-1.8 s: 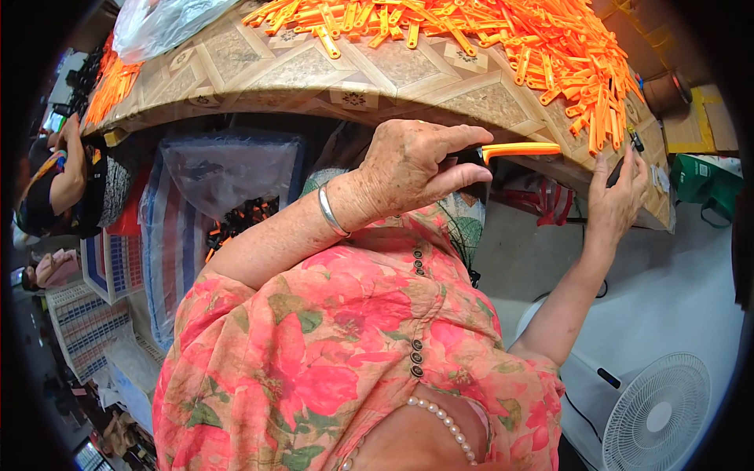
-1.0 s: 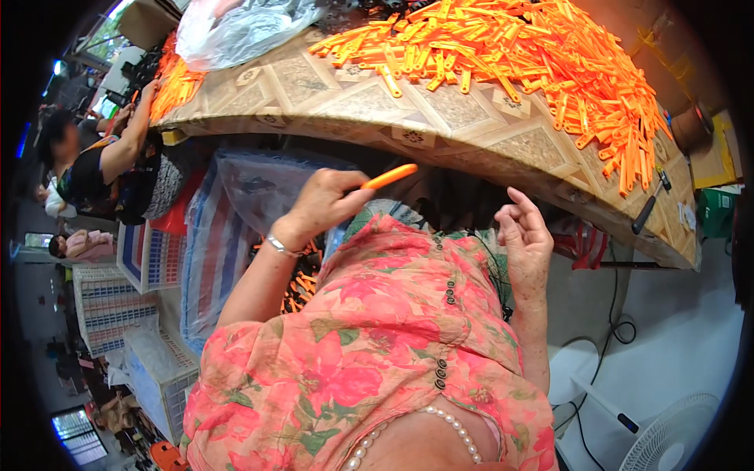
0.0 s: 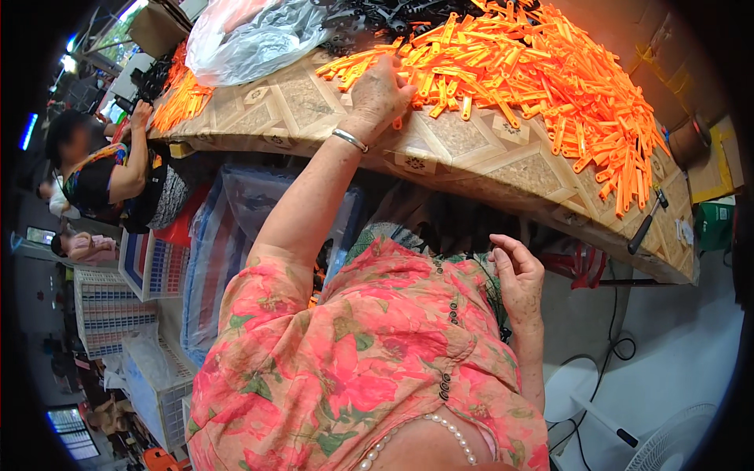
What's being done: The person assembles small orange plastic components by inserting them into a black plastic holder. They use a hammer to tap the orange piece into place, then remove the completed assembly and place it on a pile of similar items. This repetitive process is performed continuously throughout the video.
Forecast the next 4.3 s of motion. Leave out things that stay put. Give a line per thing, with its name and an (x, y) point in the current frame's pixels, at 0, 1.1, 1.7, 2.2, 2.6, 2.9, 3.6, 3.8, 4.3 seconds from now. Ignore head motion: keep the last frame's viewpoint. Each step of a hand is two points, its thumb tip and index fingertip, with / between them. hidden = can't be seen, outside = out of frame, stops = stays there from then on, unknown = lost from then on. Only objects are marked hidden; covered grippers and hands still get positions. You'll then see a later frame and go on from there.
orange plastic handle: hidden hidden hidden hidden (536, 215) (554, 233) (555, 237) (571, 233) (556, 243)
black plastic spoon head with hole: hidden hidden hidden hidden hidden hidden (450, 27) (504, 124) (534, 176)
left hand: (410, 88)/(396, 66) (390, 109)/(384, 92) (426, 86)/(418, 72) (431, 78)/(431, 69) (520, 220)/(531, 203) (438, 42)/(430, 30) (425, 18)/(420, 10) (460, 95)/(469, 87) (506, 167)/(513, 135)
right hand: (496, 252)/(493, 238) (484, 246)/(481, 232) (486, 250)/(481, 238) (491, 248)/(487, 233) (537, 219)/(536, 201) (565, 232)/(556, 222) (561, 234)/(558, 222) (568, 222)/(563, 207) (555, 220)/(549, 215)

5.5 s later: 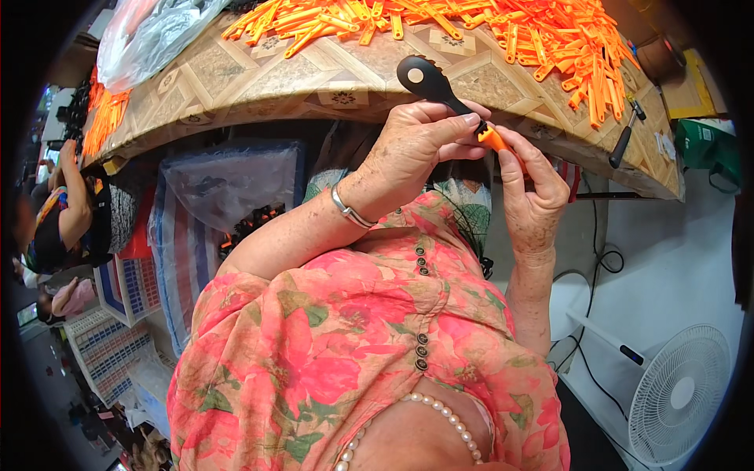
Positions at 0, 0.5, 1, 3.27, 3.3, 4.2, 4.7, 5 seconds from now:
orange plastic handle: (504, 153) (502, 158) (505, 162) (510, 183) (511, 182) (505, 191) (499, 195) (499, 194)
black plastic spoon head with hole: (445, 95) (445, 97) (445, 100) (451, 132) (454, 130) (434, 159) (449, 181) (449, 176)
left hand: (473, 116)/(485, 113) (473, 118)/(484, 119) (476, 129)/(487, 124) (468, 157)/(484, 179) (471, 163)/(486, 177) (421, 102)/(456, 159) (434, 188)/(455, 175) (455, 191)/(462, 184)
right hand: (501, 149)/(504, 124) (500, 153)/(499, 132) (499, 155)/(497, 139) (504, 170)/(501, 173) (504, 170)/(501, 173) (485, 183)/(485, 183) (479, 191)/(479, 190) (480, 197)/(482, 178)

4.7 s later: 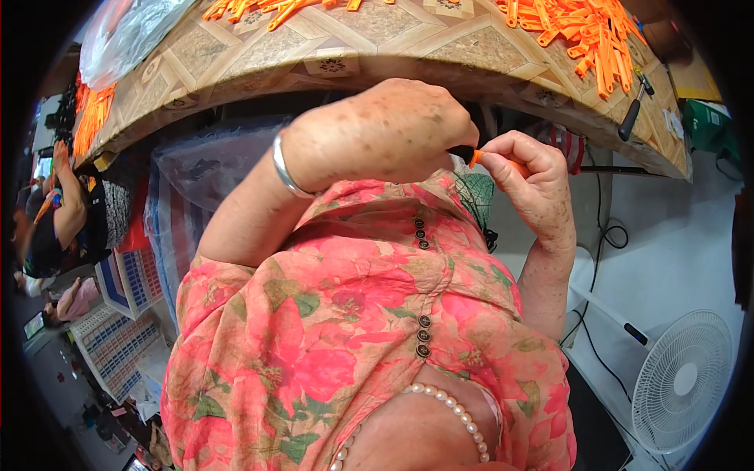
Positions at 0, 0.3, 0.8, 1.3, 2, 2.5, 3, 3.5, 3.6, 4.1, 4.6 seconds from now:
small hammer with black grip: (636, 105) (636, 105) (636, 105) (636, 105) (636, 105) (636, 105) (636, 105) (636, 105) (636, 105) (638, 109) (496, 89)
orange plastic handle: (504, 164) (504, 163) (518, 145) (518, 144) (499, 155) (499, 162) (492, 172) (504, 109) (493, 81) (441, 41) (440, 40)
black plastic spoon head with hole: (450, 148) (450, 143) (464, 153) (458, 148) (457, 149) (460, 155) (449, 148) (437, 142) (437, 126) (417, 111) (421, 113)
left hand: (434, 156)/(456, 142) (456, 159)/(464, 152) (462, 166)/(455, 169) (476, 162)/(473, 167) (461, 159)/(455, 162) (471, 171)/(450, 154) (448, 172)/(439, 160) (467, 133)/(476, 143) (463, 110)/(476, 120) (434, 73)/(445, 80) (438, 71)/(448, 77)
right hand: (483, 159)/(482, 158) (484, 166)/(485, 145) (502, 149)/(506, 135) (500, 154)/(499, 127) (484, 162)/(482, 136) (485, 163)/(485, 148) (473, 169)/(478, 167) (587, 75)/(577, 70) (622, 83)/(632, 83) (629, 105)/(642, 100) (514, 150)/(511, 104)

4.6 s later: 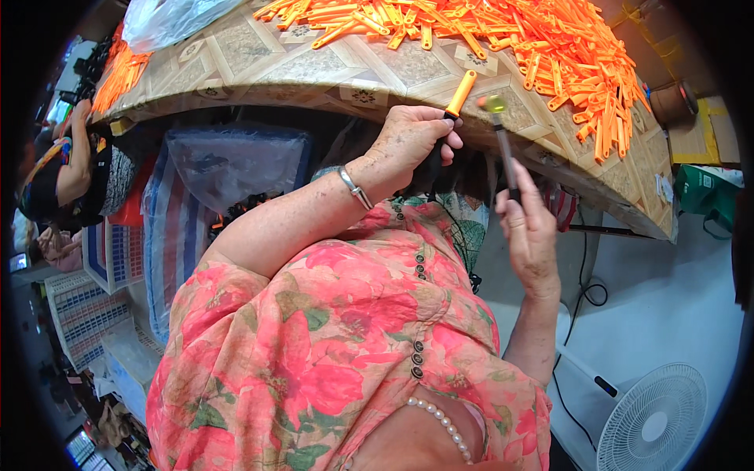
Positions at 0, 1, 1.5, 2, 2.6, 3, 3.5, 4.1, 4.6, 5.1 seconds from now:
small hammer with black grip: (504, 147) (484, 150) (482, 141) (497, 140) (479, 145) (478, 141) (516, 137) (633, 182) (625, 180) (625, 180)
orange plastic handle: (462, 93) (460, 89) (459, 82) (456, 87) (453, 85) (456, 81) (453, 85) (537, 160) (516, 195) (511, 215)
black plastic spoon head with hole: (432, 157) (438, 155) (440, 150) (437, 151) (435, 152) (438, 151) (435, 148) (478, 163) (471, 181) (462, 200)
left hand: (454, 121)/(462, 127) (452, 124)/(459, 126) (451, 119)/(459, 122) (451, 117)/(459, 122) (450, 121)/(457, 124) (451, 119)/(459, 123) (449, 119)/(457, 123) (492, 179)/(484, 156) (484, 203)/(469, 184) (474, 218)/(477, 210)
right hand: (509, 202)/(513, 160) (501, 193)/(501, 150) (494, 187)/(494, 142) (501, 188)/(506, 141) (488, 185)/(491, 142) (488, 186)/(491, 142) (511, 185)/(523, 146) (632, 178)/(645, 153) (508, 203)/(514, 180) (501, 218)/(506, 197)

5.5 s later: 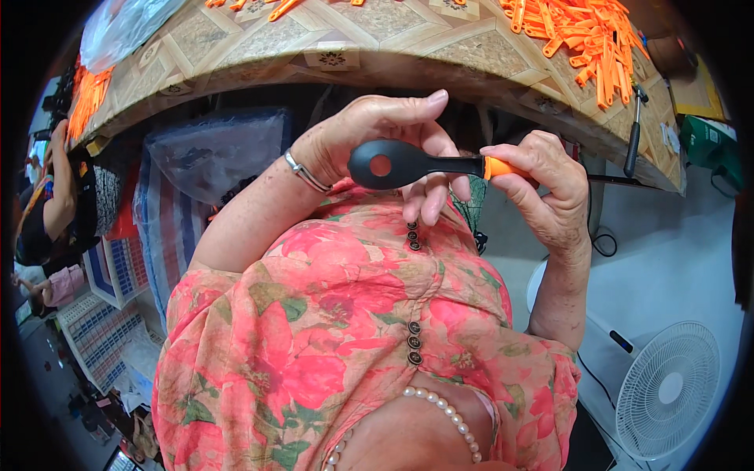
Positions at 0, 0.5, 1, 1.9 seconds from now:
orange plastic handle: (516, 172) (518, 144) (544, 155) (516, 64)
black plastic spoon head with hole: (418, 164) (442, 162) (461, 143) (422, 94)
left hand: (444, 92)/(460, 195) (470, 182)/(481, 161) (467, 154)/(478, 145) (438, 87)/(449, 95)
right hand: (492, 181)/(490, 153) (513, 149)/(528, 102) (551, 145)/(553, 134) (519, 72)/(516, 52)

